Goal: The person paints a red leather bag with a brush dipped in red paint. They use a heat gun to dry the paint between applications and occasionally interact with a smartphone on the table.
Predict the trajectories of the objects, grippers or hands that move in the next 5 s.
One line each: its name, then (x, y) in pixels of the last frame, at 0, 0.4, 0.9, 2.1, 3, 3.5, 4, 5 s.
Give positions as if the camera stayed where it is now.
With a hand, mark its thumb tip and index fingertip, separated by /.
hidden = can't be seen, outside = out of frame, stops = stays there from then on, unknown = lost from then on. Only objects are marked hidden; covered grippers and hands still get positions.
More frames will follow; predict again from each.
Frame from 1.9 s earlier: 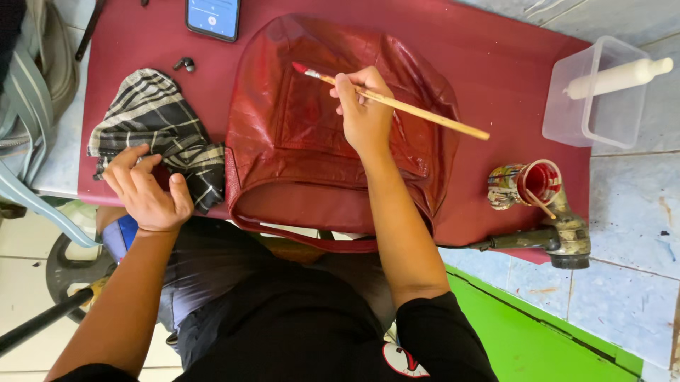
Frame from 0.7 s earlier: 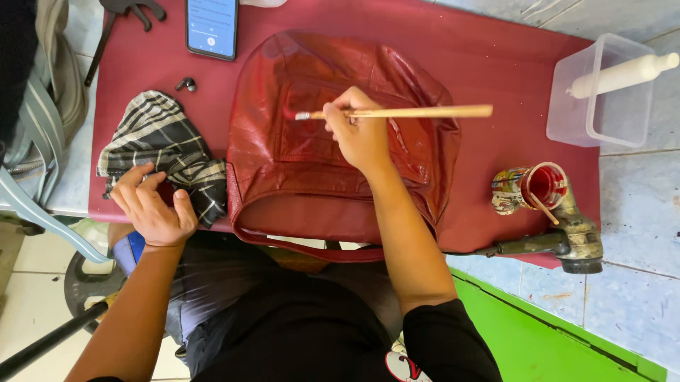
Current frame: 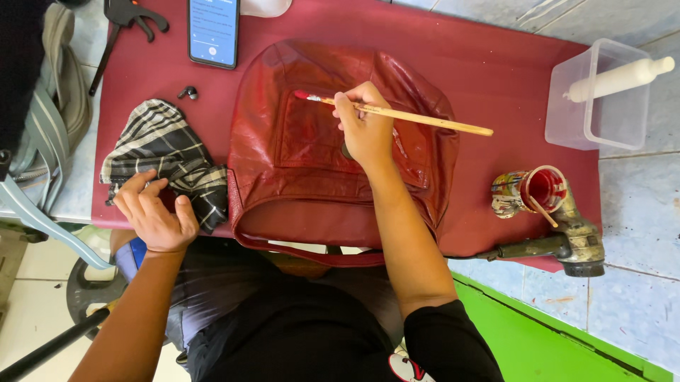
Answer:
long wooden paintbrush: (394, 114) (407, 107) (395, 105) outside (629, 240) (614, 233) stops
worn gray heat gun: (579, 241) (579, 241) (579, 241) (579, 241) (579, 241) (582, 241) (556, 305) (518, 197)
left hand: (179, 199)/(163, 184) (179, 198)/(163, 184) (183, 199)/(168, 185) (182, 201)/(161, 183) (204, 192)/(180, 181) (217, 198)/(194, 184) (185, 208)/(165, 193) (183, 204)/(162, 186)
right hand: (340, 96)/(342, 106) (351, 92)/(354, 106) (336, 92)/(338, 102) (630, 207)/(633, 216) (595, 238)/(623, 216) (544, 230)/(537, 244) (512, 296)/(515, 305) (471, 240)/(501, 226)

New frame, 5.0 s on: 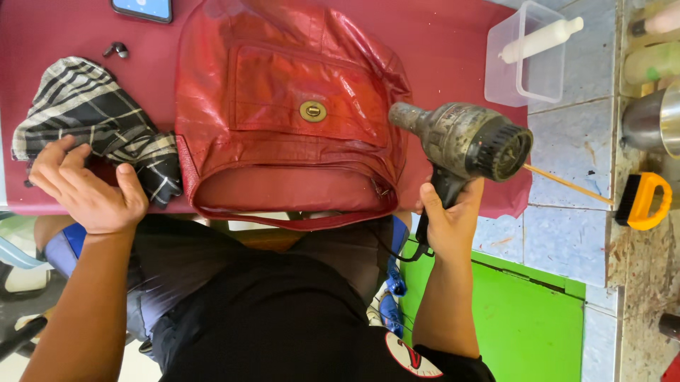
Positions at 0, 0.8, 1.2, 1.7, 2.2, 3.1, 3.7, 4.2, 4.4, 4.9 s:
worn gray heat gun: (464, 140) (393, 123) (383, 128) (348, 138) (326, 120) (326, 120) (322, 64) (322, 33) (322, 35) (345, 37)
left hand: (121, 168)/(90, 151) (121, 162)/(92, 147) (124, 161)/(96, 148) (203, 149)/(165, 123) (188, 160)/(150, 136) (193, 169)/(148, 138) (201, 171)/(148, 134) (201, 170)/(150, 134) (199, 168)/(153, 131) (196, 165)/(158, 131)
right hand: (426, 184)/(451, 169) (386, 178)/(412, 163) (373, 184)/(400, 171) (345, 195)/(366, 170) (322, 180)/(347, 149) (324, 182)/(346, 151) (318, 133)/(342, 106) (317, 102)/(342, 79) (317, 103)/(339, 81) (333, 102)/(358, 83)

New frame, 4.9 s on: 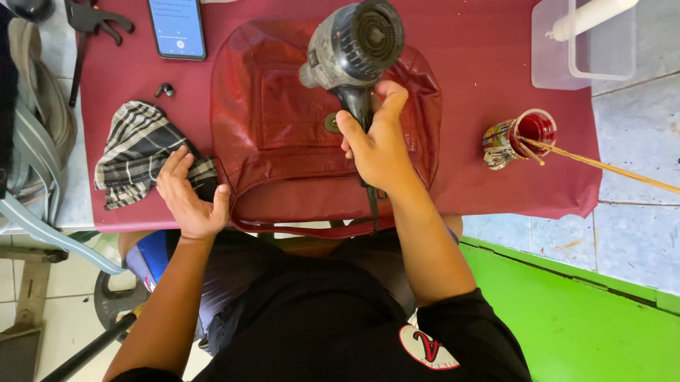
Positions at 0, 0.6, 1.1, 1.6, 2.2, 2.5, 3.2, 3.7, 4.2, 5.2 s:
worn gray heat gun: (351, 49) (415, 67) (437, 109) (449, 133) (437, 140) (425, 144) (398, 150) (417, 148) (459, 136) (457, 143)
right hand: (343, 115)/(369, 92) (404, 126)/(429, 106) (427, 167)/(452, 149) (435, 187)/(462, 182) (427, 194)/(454, 190) (412, 196)/(438, 191) (392, 202)/(410, 188) (407, 201)/(427, 189) (438, 188)/(461, 190) (439, 193)/(464, 197)

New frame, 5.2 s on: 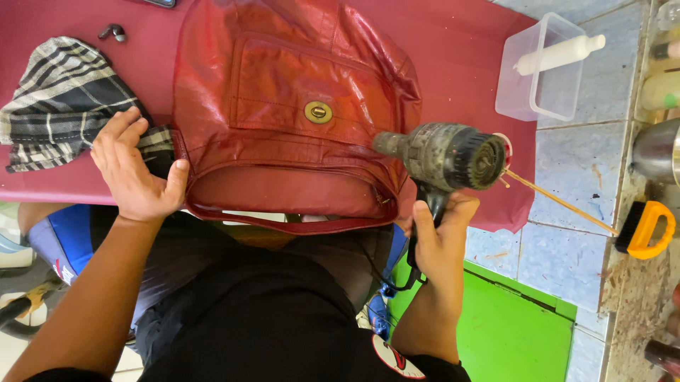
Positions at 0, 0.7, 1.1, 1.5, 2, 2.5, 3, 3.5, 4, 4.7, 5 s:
worn gray heat gun: (445, 156) (415, 71) (404, 56) (401, 58) (399, 55) (430, 41) (447, 57) (415, 54) (403, 54) (448, 147) (450, 246)
right hand: (421, 202)/(443, 209) (397, 128)/(421, 127) (388, 113)/(414, 111) (387, 116)/(411, 112) (391, 115)/(415, 112) (418, 100)/(444, 98) (432, 112)/(455, 110) (404, 112)/(429, 109) (395, 113)/(420, 107) (421, 187)/(444, 181) (421, 278)/(416, 274)

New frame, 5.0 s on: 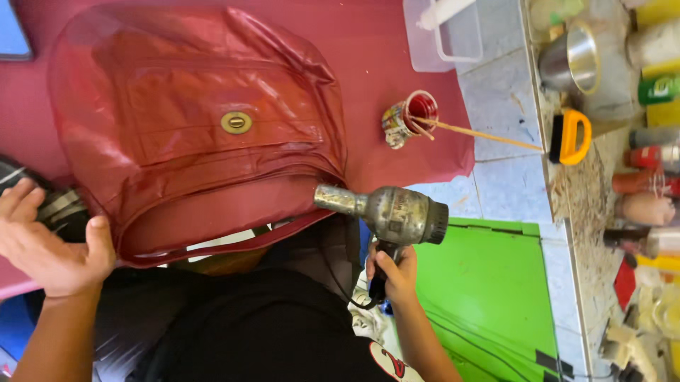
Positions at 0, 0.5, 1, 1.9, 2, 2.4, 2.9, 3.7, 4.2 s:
short thin paintbrush: (421, 129) (421, 129) (421, 129) (461, 150) (466, 161) (448, 170) (441, 161) (455, 150) (456, 154)
worn gray heat gun: (395, 214) (471, 188) (462, 128) stops
left hand: (97, 218)/(41, 195) (117, 216)/(70, 193) (125, 216)/(81, 189) (209, 236)/(177, 186) (290, 214)/(261, 154) (426, 91)/(421, 80) (423, 92)/(418, 86) (438, 86)/(426, 81) (442, 84)/(436, 91)
right hand: (378, 253)/(375, 250) (458, 193)/(447, 192) (451, 132)/(435, 149) (463, 139)/(452, 135) (470, 152)/(456, 146) (454, 164)/(445, 159) (447, 157)/(437, 152) (459, 146)/(451, 140) (461, 150)/(452, 146)

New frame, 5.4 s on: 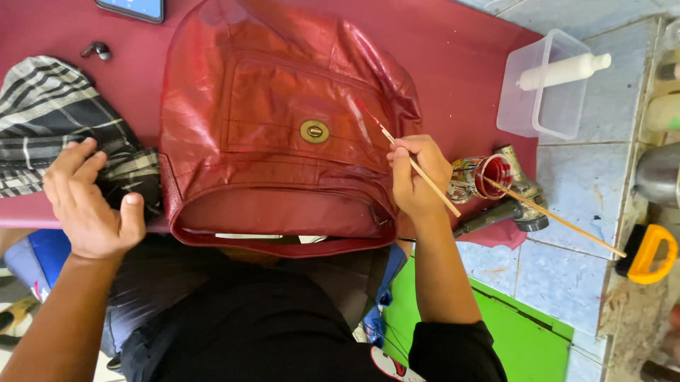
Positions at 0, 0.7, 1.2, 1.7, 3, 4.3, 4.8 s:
short thin paintbrush: (409, 159) (384, 150) (383, 155) (384, 148) (388, 158) (382, 152) (381, 150)
left hand: (132, 194)/(103, 157) (135, 213)/(105, 173) (136, 212)/(107, 172) stops
right hand: (406, 147)/(397, 147) (381, 142)/(377, 141) (376, 146)/(372, 146) (381, 139)/(375, 140) (385, 149)/(377, 149) (378, 141)/(374, 140) (377, 140)/(373, 140)

